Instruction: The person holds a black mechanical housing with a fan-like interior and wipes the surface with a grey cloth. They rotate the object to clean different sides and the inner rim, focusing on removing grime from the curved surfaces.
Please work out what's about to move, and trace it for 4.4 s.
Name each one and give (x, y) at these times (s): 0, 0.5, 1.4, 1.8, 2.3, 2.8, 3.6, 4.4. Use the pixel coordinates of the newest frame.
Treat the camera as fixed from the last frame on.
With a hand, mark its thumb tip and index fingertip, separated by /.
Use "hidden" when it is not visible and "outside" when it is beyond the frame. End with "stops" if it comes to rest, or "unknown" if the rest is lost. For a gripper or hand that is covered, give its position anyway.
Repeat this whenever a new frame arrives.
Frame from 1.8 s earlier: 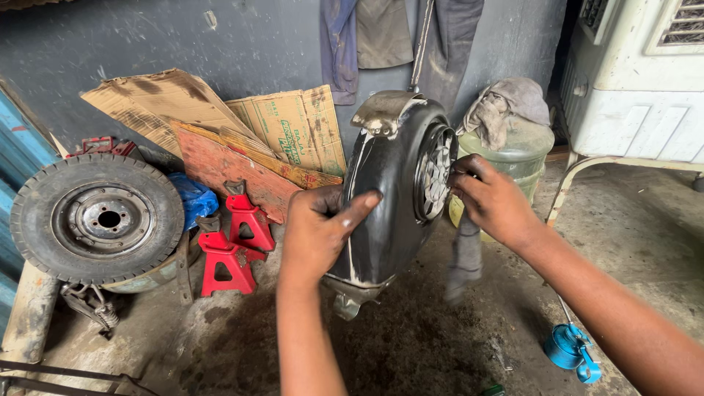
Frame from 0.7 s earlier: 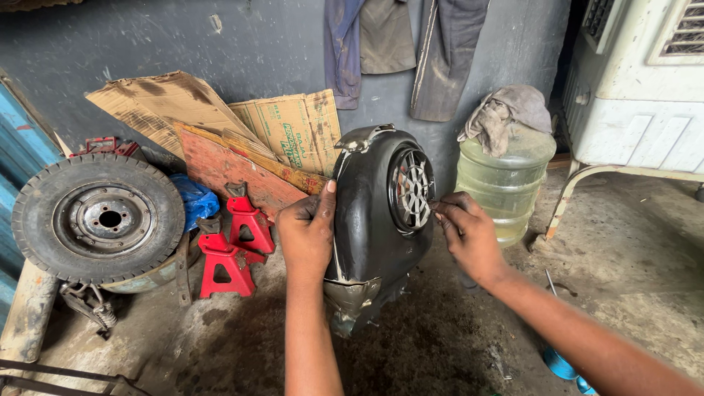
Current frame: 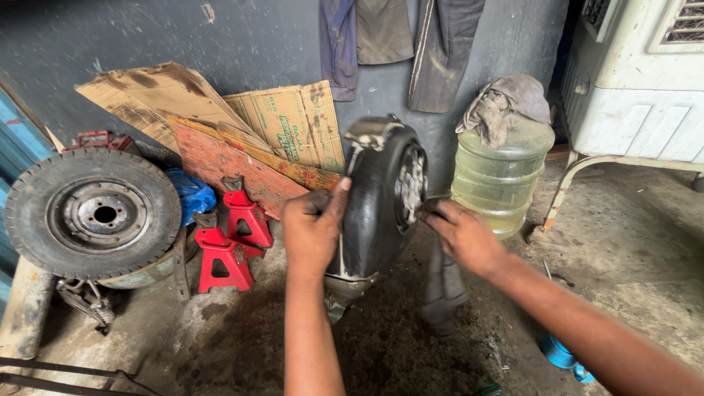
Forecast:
black fan housing with grille: (376, 207) (380, 221) (383, 216) (381, 214) (393, 207) (384, 217) (387, 212) (374, 206)
grey wiping cloth: (443, 280) (423, 282) (438, 281) (428, 279) (423, 263) (415, 275) (430, 270) (432, 268)
left hand: (346, 184)/(334, 219) (336, 183)/(333, 219) (357, 188)/(350, 213) (346, 186)/(339, 210) (370, 186)/(357, 214) (359, 191)/(351, 217) (361, 188)/(362, 218) (329, 183)/(337, 213)
right hand: (445, 227)/(423, 214) (428, 228)/(420, 217) (447, 236)/(426, 217) (422, 223)/(416, 218) (425, 214)/(423, 211) (415, 233)/(409, 218) (430, 216)/(431, 212) (422, 211)/(427, 205)

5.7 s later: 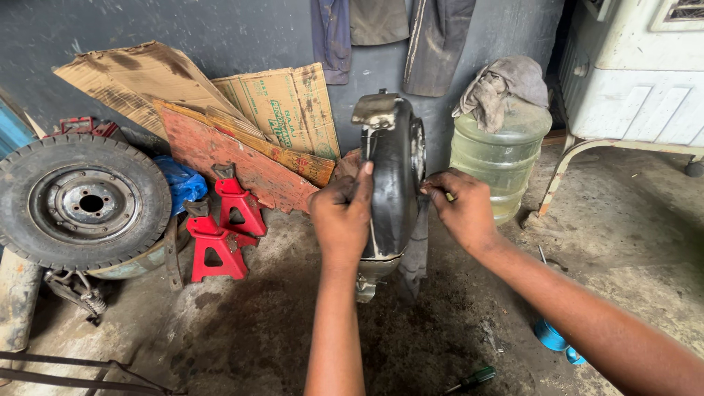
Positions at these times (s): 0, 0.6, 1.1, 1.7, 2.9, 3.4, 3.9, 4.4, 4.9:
black fan housing with grille: (392, 187) (398, 188) (397, 182) (400, 169) (408, 197) (429, 235) (418, 247) (383, 221) (373, 210)
grey wiping cloth: (416, 247) (422, 259) (428, 248) (445, 235) (476, 249) (490, 221) (486, 225) (445, 267) (419, 263)
left hand: (369, 169)/(362, 205) (378, 170)/(371, 205) (375, 171)/(368, 205) (320, 182)/(341, 210) (313, 177)/(339, 195) (398, 205)/(396, 220) (379, 187)/(383, 214) (340, 174)/(342, 215) (325, 173)/(337, 188)
right hand: (428, 190)/(424, 183) (430, 193)/(429, 187) (433, 188)/(431, 185) (465, 169)/(458, 154) (473, 163)/(459, 154) (450, 165)/(452, 163) (466, 154)/(463, 150) (430, 207)/(421, 195) (405, 223)/(403, 218)

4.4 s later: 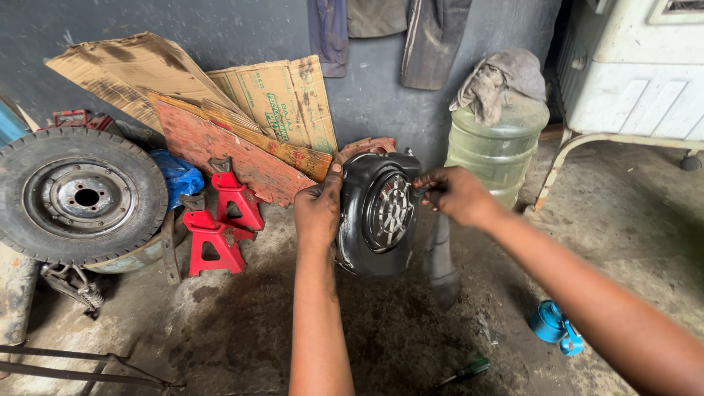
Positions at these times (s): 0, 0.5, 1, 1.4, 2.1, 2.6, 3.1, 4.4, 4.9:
black fan housing with grille: (380, 212) (369, 202) (372, 207) (376, 207) (379, 153) (380, 151) (376, 135) (361, 185) (372, 186)
grey wiping cloth: (441, 259) (415, 254) (412, 274) (408, 271) (405, 267) (414, 259) (413, 285) (413, 247) (419, 254)
left hand: (337, 166)/(339, 206) (321, 164)/(333, 180) (334, 173)/(344, 201) (340, 174)/(344, 196) (299, 178)/(319, 175) (321, 174)/(343, 208) (267, 185)/(288, 168) (301, 157)/(321, 190) (316, 155)/(336, 195)
right hand: (426, 199)/(418, 187) (402, 215)/(400, 210) (409, 227)/(399, 216) (409, 233)/(401, 221) (405, 206)/(403, 199) (402, 209)/(397, 204) (405, 235)/(385, 205) (413, 188)/(409, 180) (409, 201)/(408, 191)

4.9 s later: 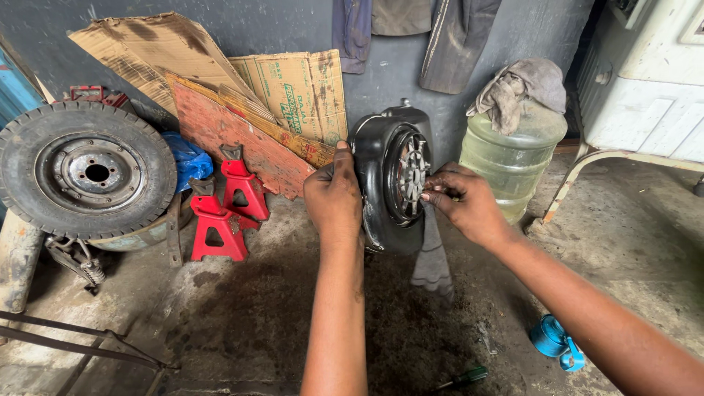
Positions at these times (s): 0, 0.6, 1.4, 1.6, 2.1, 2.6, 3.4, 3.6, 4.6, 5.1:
black fan housing with grille: (394, 179) (391, 173) (396, 174) (384, 172) (387, 180) (392, 187) (399, 185) (394, 186) (411, 170) (425, 131)
grey wiping cloth: (432, 253) (437, 252) (440, 250) (434, 249) (425, 254) (422, 253) (438, 253) (435, 248) (429, 250) (442, 236)
left hand: (340, 143)/(356, 186) (330, 145)/(353, 171) (334, 141)/(353, 183) (319, 141)/(343, 170) (338, 142)/(356, 184) (346, 141)/(357, 185) (343, 139)/(353, 185) (339, 139)/(350, 185) (364, 145)/(365, 172) (335, 149)/(347, 173)
right hand: (426, 199)/(426, 189) (439, 188)/(439, 183) (436, 192)/(434, 191) (435, 184)/(433, 179) (420, 198)/(420, 191) (442, 191)/(431, 182) (452, 180)/(454, 183) (441, 180)/(438, 174) (441, 202)/(441, 189) (464, 168)/(466, 162)

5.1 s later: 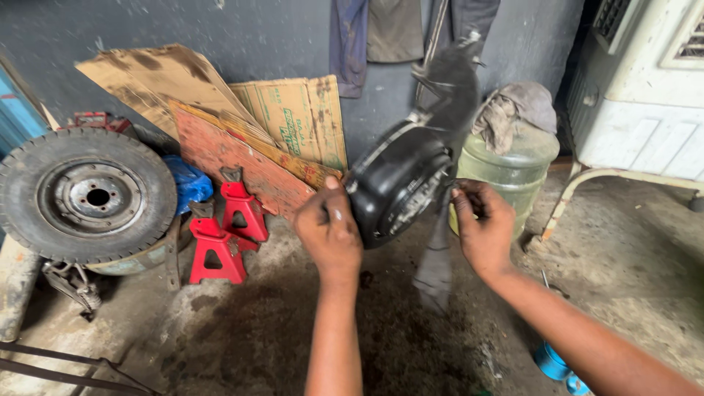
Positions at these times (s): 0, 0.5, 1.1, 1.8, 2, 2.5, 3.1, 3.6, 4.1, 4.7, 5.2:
black fan housing with grille: (416, 160) (402, 173) (407, 215) (412, 226) (395, 221) (395, 227) (401, 217) (391, 235) (421, 228) (408, 219) (423, 218)
grey wiping cloth: (437, 259) (441, 256) (456, 269) (473, 275) (445, 246) (442, 269) (473, 272) (436, 249) (440, 277) (430, 264) (444, 263)
left hand: (330, 178)/(342, 200) (335, 175)/(356, 210) (353, 178)/(369, 215) (350, 177)/(367, 177) (333, 178)/(350, 188) (344, 177)/(355, 193) (333, 195)/(353, 209) (358, 196)/(350, 215) (393, 202)/(386, 220) (385, 203)/(379, 219) (393, 203)/(394, 232)
right hand: (456, 192)/(458, 186) (455, 184)/(461, 176) (445, 198)/(443, 183) (460, 208)/(452, 199) (457, 194)/(452, 193) (447, 218)/(425, 193) (470, 187)/(463, 185) (455, 204)/(449, 191) (446, 213)/(453, 206) (431, 210)/(429, 205) (442, 209)/(440, 207)

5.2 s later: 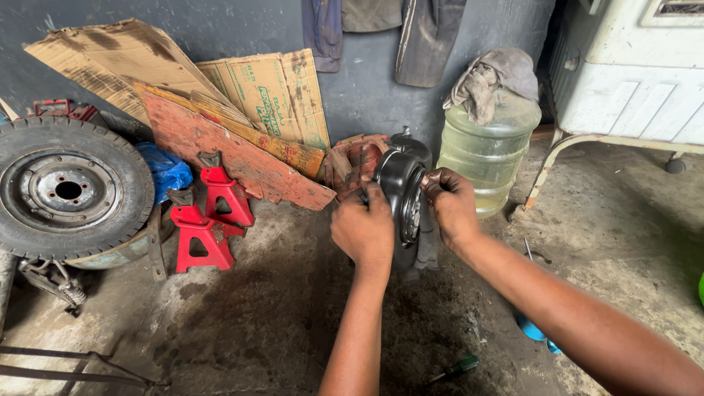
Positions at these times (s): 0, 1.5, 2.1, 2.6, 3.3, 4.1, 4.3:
black fan housing with grille: (403, 192) (391, 193) (389, 192) (396, 186) (388, 196) (395, 200) (418, 216)
grey wiping cloth: (427, 236) (425, 236) (416, 242) (418, 237) (426, 229) (446, 261) (459, 247)
left hand: (371, 179)/(374, 208) (354, 178)/(366, 204) (363, 189)/(371, 213) (375, 181)/(376, 208) (345, 178)/(359, 199) (353, 184)/(364, 197) (373, 190)/(386, 216)
right hand: (422, 182)/(421, 180) (415, 178)/(418, 173) (420, 193)/(415, 185) (425, 187)/(431, 186) (414, 167)/(416, 168) (412, 190)/(414, 182) (440, 150)/(444, 148)

